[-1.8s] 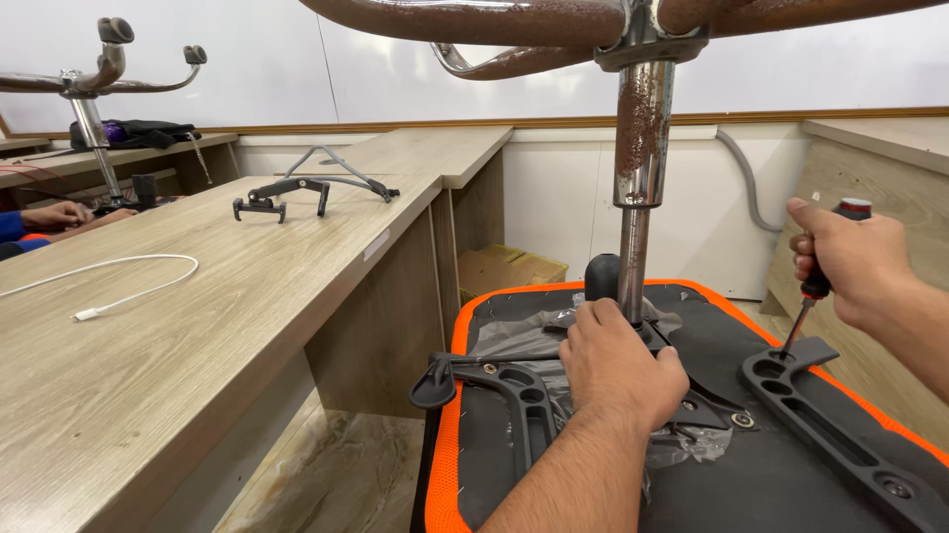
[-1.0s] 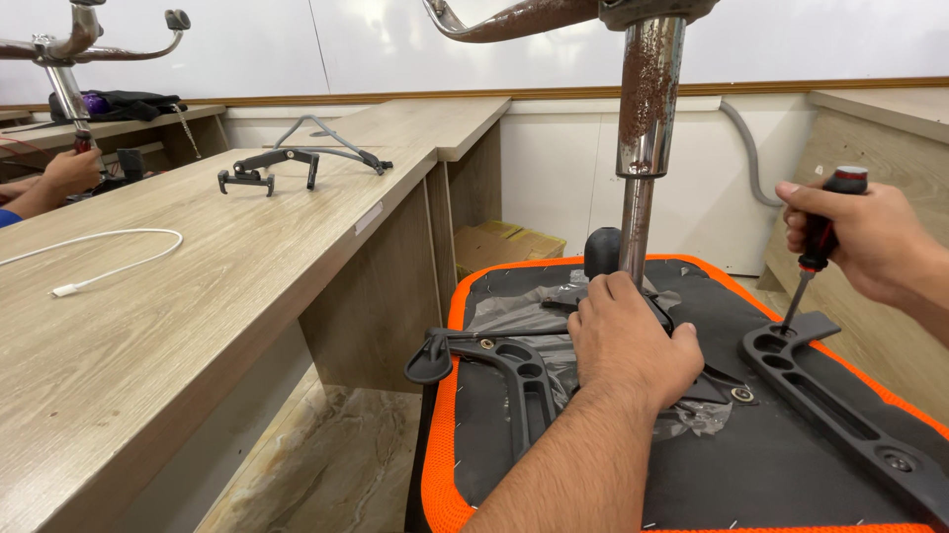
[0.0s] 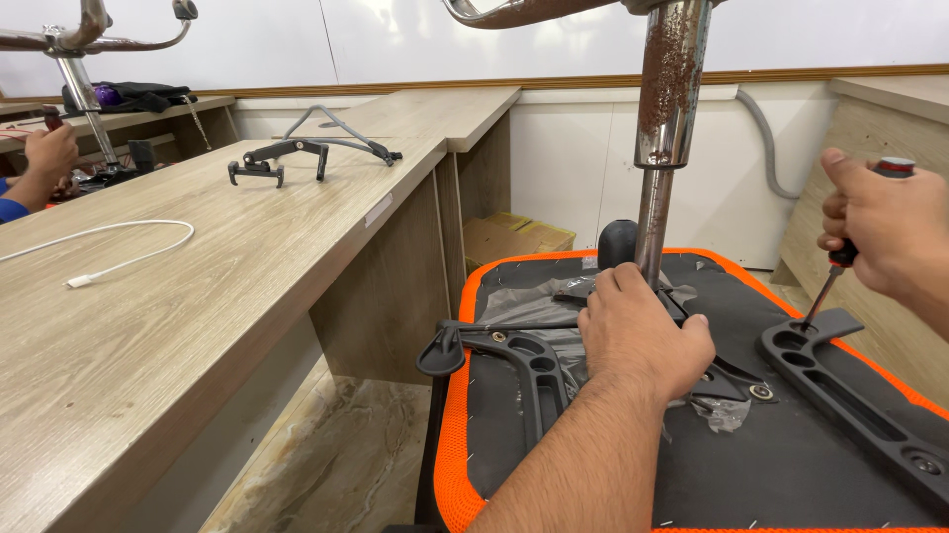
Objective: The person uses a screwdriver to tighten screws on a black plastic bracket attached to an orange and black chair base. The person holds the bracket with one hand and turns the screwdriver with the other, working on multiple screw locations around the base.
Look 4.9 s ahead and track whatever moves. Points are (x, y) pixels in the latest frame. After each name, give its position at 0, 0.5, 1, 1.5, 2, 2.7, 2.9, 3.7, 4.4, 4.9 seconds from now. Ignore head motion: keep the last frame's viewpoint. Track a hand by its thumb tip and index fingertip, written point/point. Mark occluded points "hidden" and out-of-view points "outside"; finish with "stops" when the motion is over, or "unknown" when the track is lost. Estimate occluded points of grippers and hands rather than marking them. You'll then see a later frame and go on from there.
red and black screwdriver: (842, 255) (839, 249) (835, 254) (842, 253) (844, 247) (838, 258) (845, 263) (791, 306) (783, 301) (781, 301)
left hand: (698, 325)/(626, 275) (699, 324)/(629, 278) (700, 327)/(630, 276) (712, 315)/(630, 277) (714, 317)/(632, 275) (695, 299)/(653, 264) (677, 298)/(660, 278) (681, 372)/(663, 356) (697, 387)/(678, 382) (701, 381)/(679, 377)
right hand: (826, 154)/(853, 182) (815, 178)/(829, 200) (813, 160)/(825, 192) (817, 167)/(856, 200) (813, 178)/(811, 187) (826, 164)/(836, 195) (841, 157)/(858, 198) (849, 226)/(843, 258) (837, 221)/(827, 260) (839, 219)/(825, 260)

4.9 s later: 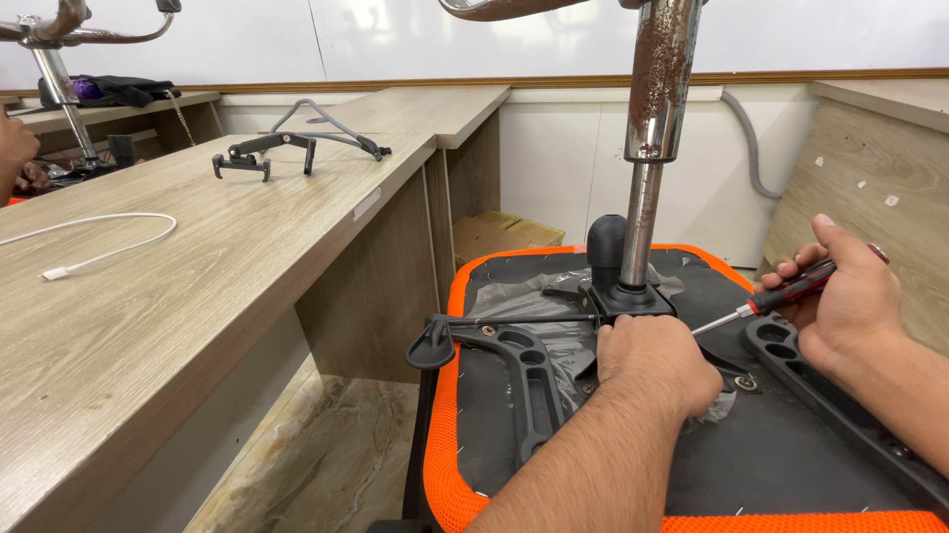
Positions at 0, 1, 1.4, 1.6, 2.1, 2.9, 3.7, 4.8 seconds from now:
red and black screwdriver: (771, 298) (770, 301) (773, 300) (774, 300) (795, 307) (805, 305) (825, 317) (806, 301)
left hand: (692, 377)/(671, 373) (671, 360)/(656, 352) (676, 365)/(659, 350) (674, 366)/(659, 349) (661, 351)/(650, 344) (610, 304)/(592, 303) (691, 373)/(704, 367) (640, 361)/(633, 356)
right hand: (828, 217)/(815, 257) (839, 215)/(805, 262) (843, 212)/(810, 261) (847, 211)/(807, 260) (871, 212)/(838, 255) (918, 226)/(858, 267) (944, 242)/(878, 274) (907, 195)/(834, 251)

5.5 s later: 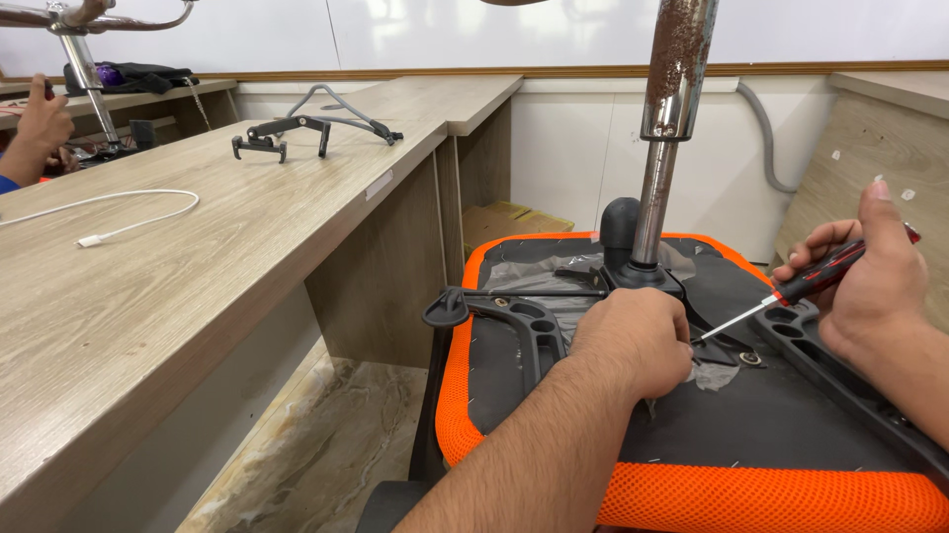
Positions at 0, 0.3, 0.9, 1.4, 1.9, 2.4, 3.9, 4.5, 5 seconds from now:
red and black screwdriver: (796, 287) (793, 278) (713, 220) (620, 250) (591, 295) (598, 288) (578, 278) (602, 244) (609, 260)
orange and black office chair: (654, 292) (654, 292) (654, 292) (646, 296) (641, 304) (654, 301) (654, 311) (665, 298) (657, 302)
left hand: (679, 358)/(679, 347) (632, 299)/(628, 288) (549, 278)/(544, 269) (528, 301)/(519, 293) (531, 321)/(499, 291) (551, 314)/(519, 286) (488, 267)/(489, 249) (490, 282)/(500, 274) (513, 273)/(510, 266)
right hand: (887, 184)/(821, 240) (838, 184)/(797, 232) (767, 132)/(724, 198) (621, 246)/(613, 240) (571, 328)/(568, 285) (570, 319)/(578, 283) (555, 296)/(561, 268) (607, 209)/(598, 240) (644, 220)/(619, 246)

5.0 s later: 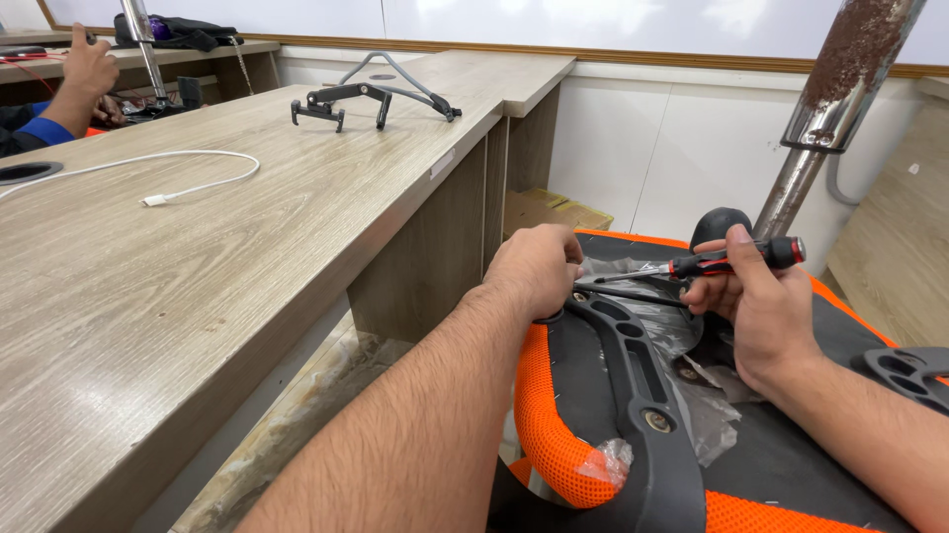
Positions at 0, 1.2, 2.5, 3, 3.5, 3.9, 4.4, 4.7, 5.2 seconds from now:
red and black screwdriver: (691, 266) (696, 273) (693, 276) (703, 245) (672, 232) (670, 230) (651, 209) (643, 200) (656, 209)
left hand: (583, 270)/(578, 262) (579, 288)/(588, 274) (582, 287)/(581, 278) (565, 288)/(564, 275) (569, 283)/(570, 275) (572, 281)/(573, 275) (608, 288)/(596, 275) (598, 286)/(594, 277) (592, 285)/(603, 275)
right hand: (741, 228)/(702, 252) (746, 239)/(703, 263) (743, 243)/(698, 266) (739, 210)/(708, 235) (677, 198)/(683, 251) (675, 197)/(678, 240) (637, 179)/(675, 232) (656, 163)/(645, 154) (656, 166)/(667, 179)

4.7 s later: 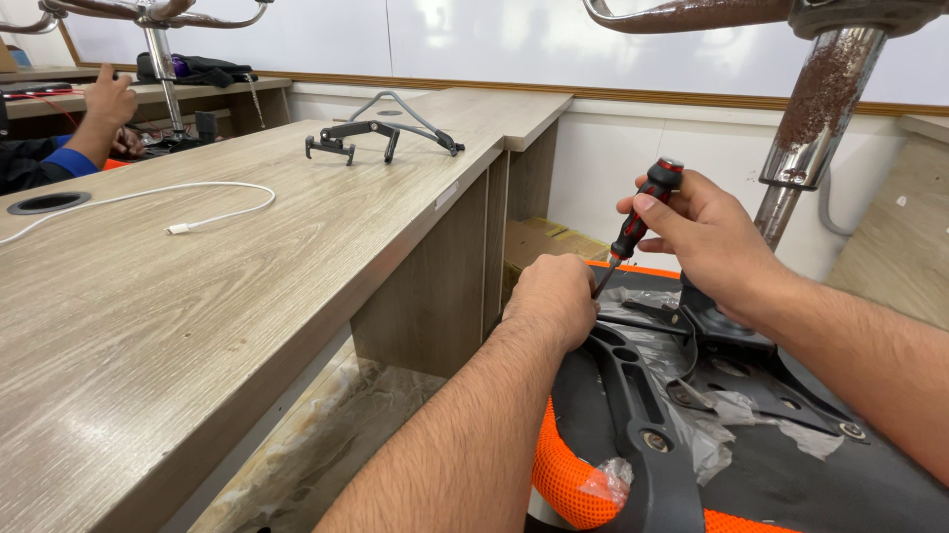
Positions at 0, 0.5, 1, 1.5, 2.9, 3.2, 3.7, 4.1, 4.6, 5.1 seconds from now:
red and black screwdriver: (633, 231) (646, 239) (660, 236) (686, 238) (682, 235) (686, 233) (684, 232) (684, 228) (679, 226) (676, 226)
orange and black office chair: (733, 338) (735, 335) (754, 333) (776, 338) (776, 339) (776, 341) (776, 342) (776, 340) (770, 338) (768, 338)
left hand: (593, 311)/(589, 303) (588, 310)/(598, 301) (617, 308)/(615, 295) (644, 305)/(637, 294) (636, 299)/(641, 291) (627, 299)/(642, 289) (631, 301)/(641, 292) (641, 296)/(629, 286) (620, 295)/(623, 284) (625, 296)/(631, 287)
right hand: (643, 197)/(634, 189) (644, 200)/(655, 212) (660, 206)/(662, 212) (680, 218)/(697, 225) (681, 206)/(678, 210) (696, 199)/(692, 189) (694, 202)/(688, 200) (699, 197)/(690, 192) (698, 198)/(690, 194) (689, 189)/(685, 186)

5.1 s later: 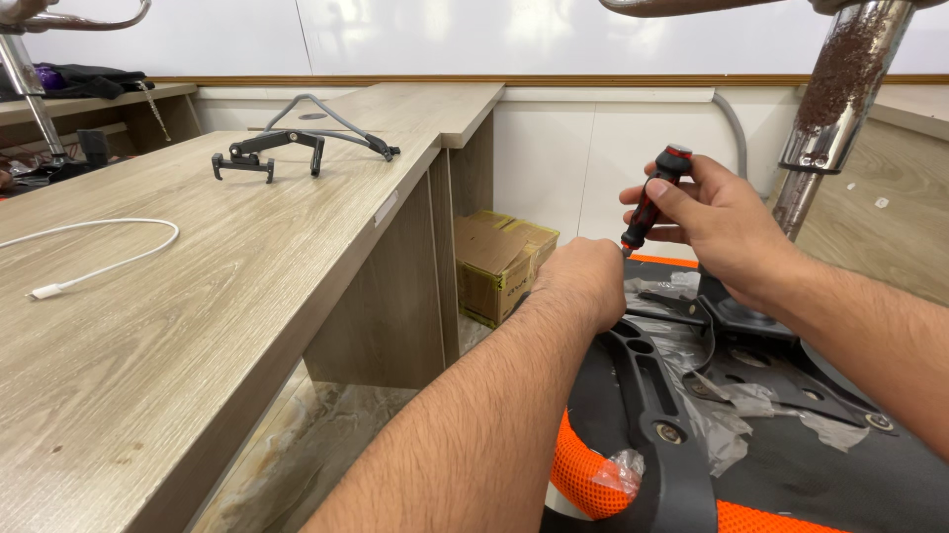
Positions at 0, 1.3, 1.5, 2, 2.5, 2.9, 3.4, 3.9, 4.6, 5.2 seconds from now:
red and black screwdriver: (642, 221) (668, 218) (665, 218) (669, 227) (667, 226) (690, 234) (782, 234) (861, 265) (855, 305) (839, 313)
left hand: (596, 298)/(600, 286) (677, 247)/(648, 248) (671, 241)/(649, 246) (671, 255)/(642, 254) (667, 252)/(656, 248) (598, 249)/(582, 258) (584, 304)/(579, 289) (692, 336)/(690, 326) (697, 340)/(684, 308) (678, 344)/(674, 305)
right hand: (653, 181)/(646, 176) (659, 202)/(690, 204) (670, 190)/(666, 191) (673, 202)/(691, 201) (679, 187)/(679, 177) (721, 181)/(725, 192) (825, 167)/(819, 179) (937, 201)/(917, 211) (914, 256)/(871, 269) (883, 259)/(844, 274)

